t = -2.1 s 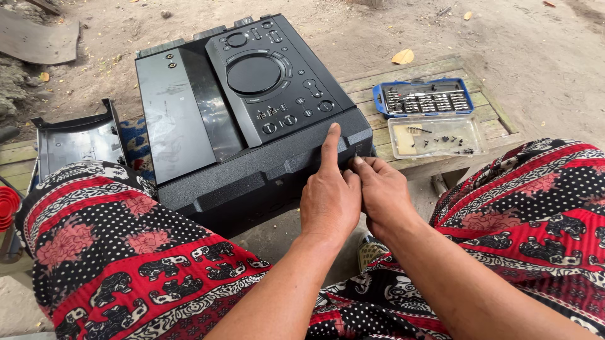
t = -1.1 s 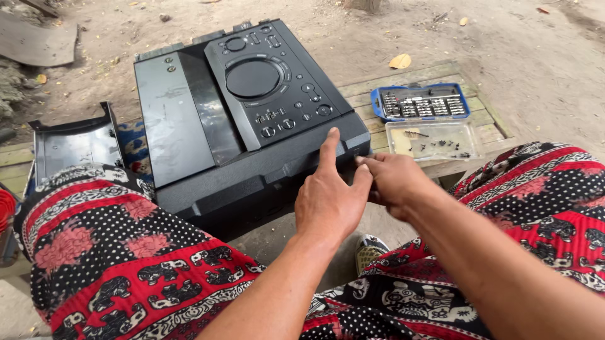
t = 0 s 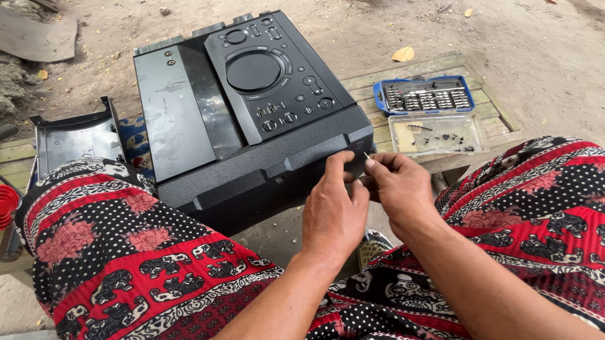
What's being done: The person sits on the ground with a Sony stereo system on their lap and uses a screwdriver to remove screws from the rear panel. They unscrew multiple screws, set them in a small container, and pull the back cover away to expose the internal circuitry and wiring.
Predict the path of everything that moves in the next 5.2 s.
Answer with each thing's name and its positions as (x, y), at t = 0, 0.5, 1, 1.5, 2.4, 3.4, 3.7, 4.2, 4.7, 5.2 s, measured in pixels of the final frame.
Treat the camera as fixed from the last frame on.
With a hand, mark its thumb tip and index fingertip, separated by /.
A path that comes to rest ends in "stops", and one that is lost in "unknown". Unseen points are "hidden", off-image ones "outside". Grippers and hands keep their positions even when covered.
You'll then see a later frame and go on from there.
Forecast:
small metal screw: (367, 156) (358, 153) hidden hidden (361, 146) (366, 139) stops
left hand: (359, 183)/(347, 155) (348, 174)/(343, 158) (350, 174)/(345, 158) (351, 169)/(327, 127) (346, 163)/(328, 127) (350, 157)/(369, 159) (351, 155)/(368, 159) (349, 152)/(364, 156) (345, 153)/(363, 158) (344, 153)/(362, 158)
right hand: (369, 159)/(369, 160) (365, 155)/(361, 166) (363, 151)/(362, 164) (362, 146)/(364, 156) (365, 150)/(359, 154) (374, 142)/(373, 139) (372, 140)/(372, 139) (372, 143)/(371, 137) (372, 143)/(371, 134) (374, 146)/(368, 142)

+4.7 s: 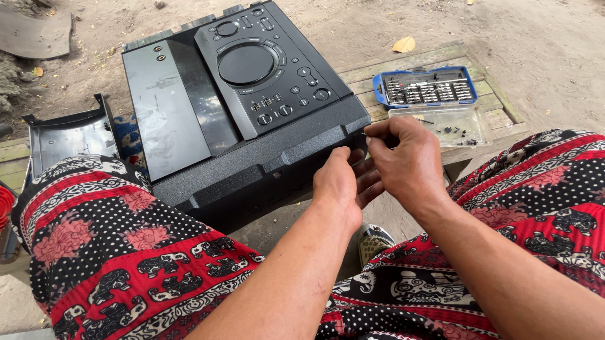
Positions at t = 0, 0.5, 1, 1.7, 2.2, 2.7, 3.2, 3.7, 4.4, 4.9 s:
left hand: (345, 149)/(363, 153) (343, 148)/(362, 153) (342, 151)/(361, 154) (342, 151)/(360, 154) (344, 147)/(361, 152) (340, 151)/(363, 150) (341, 150)/(363, 148) (342, 152)/(365, 148) (371, 154)/(379, 160) (396, 153)/(404, 163)
right hand: (372, 137)/(371, 129) (374, 141)/(368, 137) (373, 135)/(373, 133) (370, 134)/(372, 135) (370, 132)/(371, 126) (376, 131)/(374, 131) (371, 135)/(370, 131) (373, 139)/(371, 135) (398, 150)/(395, 148) (421, 160)/(416, 157)

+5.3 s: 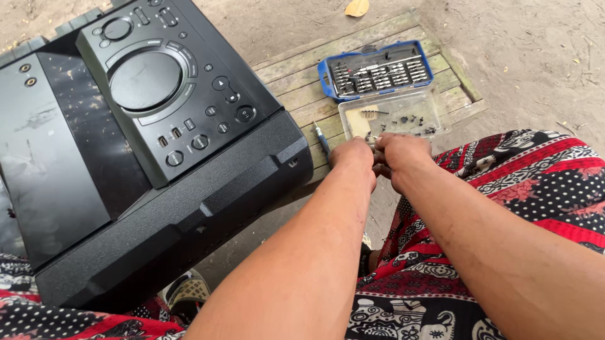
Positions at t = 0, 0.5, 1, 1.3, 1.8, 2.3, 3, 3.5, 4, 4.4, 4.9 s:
blue-handled screwdriver: (322, 142) (322, 142) (325, 157) (326, 166) (334, 210) (328, 205) (329, 215) (335, 202) (329, 215) (319, 193) (323, 198)
left hand: (358, 139)/(365, 143) (352, 153)/(359, 153) (318, 173)/(326, 177) (316, 170)/(324, 176) (320, 149)/(329, 151) (310, 144)/(319, 148) (315, 144)/(318, 150) (313, 141)/(321, 145) (294, 152)/(279, 122) (288, 156)/(272, 116) (286, 160)/(272, 117)
right hand: (380, 141)/(379, 136) (362, 140)/(359, 135) (322, 163)/(334, 170) (334, 160)/(330, 165) (349, 204)/(346, 200) (345, 193)/(339, 191) (357, 189)/(331, 194) (362, 176)/(346, 189) (348, 166)/(324, 177) (339, 161)/(322, 171) (338, 156)/(317, 173)

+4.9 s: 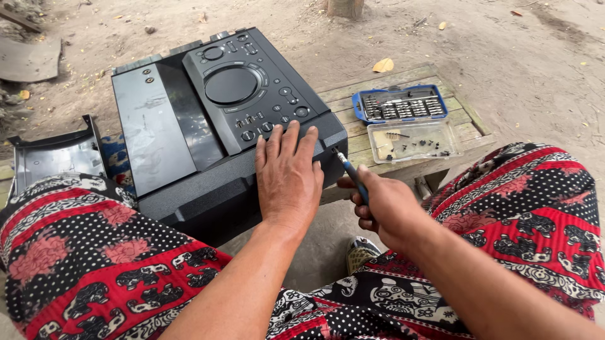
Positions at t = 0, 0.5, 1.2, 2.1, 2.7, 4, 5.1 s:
left hand: (317, 167)/(311, 129) (319, 168)/(311, 129) (321, 168)/(312, 128) (325, 169)/(314, 128) (326, 168)/(315, 127) (341, 157)/(350, 166) (344, 160)/(347, 170)
right hand: (362, 171)/(341, 185) (349, 178)/(354, 181) (353, 165)/(348, 182) (351, 170)/(359, 175) (348, 173)/(360, 174) (352, 171)/(374, 161) (350, 171)/(356, 177)

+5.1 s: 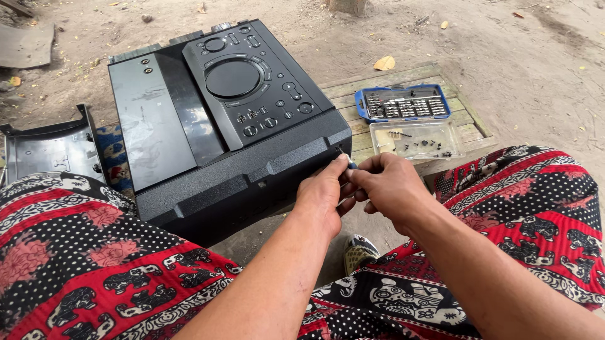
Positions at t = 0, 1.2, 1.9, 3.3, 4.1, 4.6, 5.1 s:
blue-handled screwdriver: (353, 166) (356, 167) (367, 176) (370, 179) (375, 171) (372, 165) (376, 169)
left hand: (344, 158)/(347, 168) (347, 154)/(352, 165) (351, 153)/(354, 164) (336, 160)/(348, 158) stops
right hand: (351, 170)/(356, 175) (348, 172)/(363, 166) (358, 181)/(367, 178) (367, 189)/(377, 190) (374, 178)/(383, 177) (381, 174)/(387, 170) (381, 176)/(391, 175)

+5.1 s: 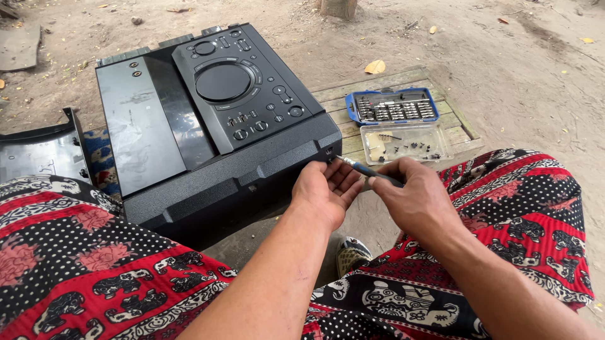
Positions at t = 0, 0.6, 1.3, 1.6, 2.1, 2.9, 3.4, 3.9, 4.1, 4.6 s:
black Sony stereo unit: (215, 130) (215, 130) (215, 130) (215, 130) (215, 130) (215, 130) (228, 131) (225, 136) (224, 145) (215, 139)
blue-handled screwdriver: (367, 171) (393, 158) (388, 160) (401, 155) (375, 143) (355, 160) (370, 130) (364, 115) (369, 113) (369, 60)
left hand: (324, 166)/(341, 162) (372, 176)/(367, 181) (378, 175)/(374, 175) (379, 169)/(374, 161) (358, 173)/(360, 169) (182, 235)/(211, 229) (175, 205)/(203, 201) (166, 202)/(205, 200) (165, 205)/(204, 204) (137, 169)/(193, 185)
right hand: (372, 178)/(382, 177) (381, 169)/(382, 179) (377, 166)/(384, 176) (388, 161)/(390, 170) (364, 154)/(363, 158) (335, 171)/(324, 170) (362, 145)/(361, 147) (356, 130)/(351, 122) (359, 126)/(353, 119) (358, 73)/(355, 86)

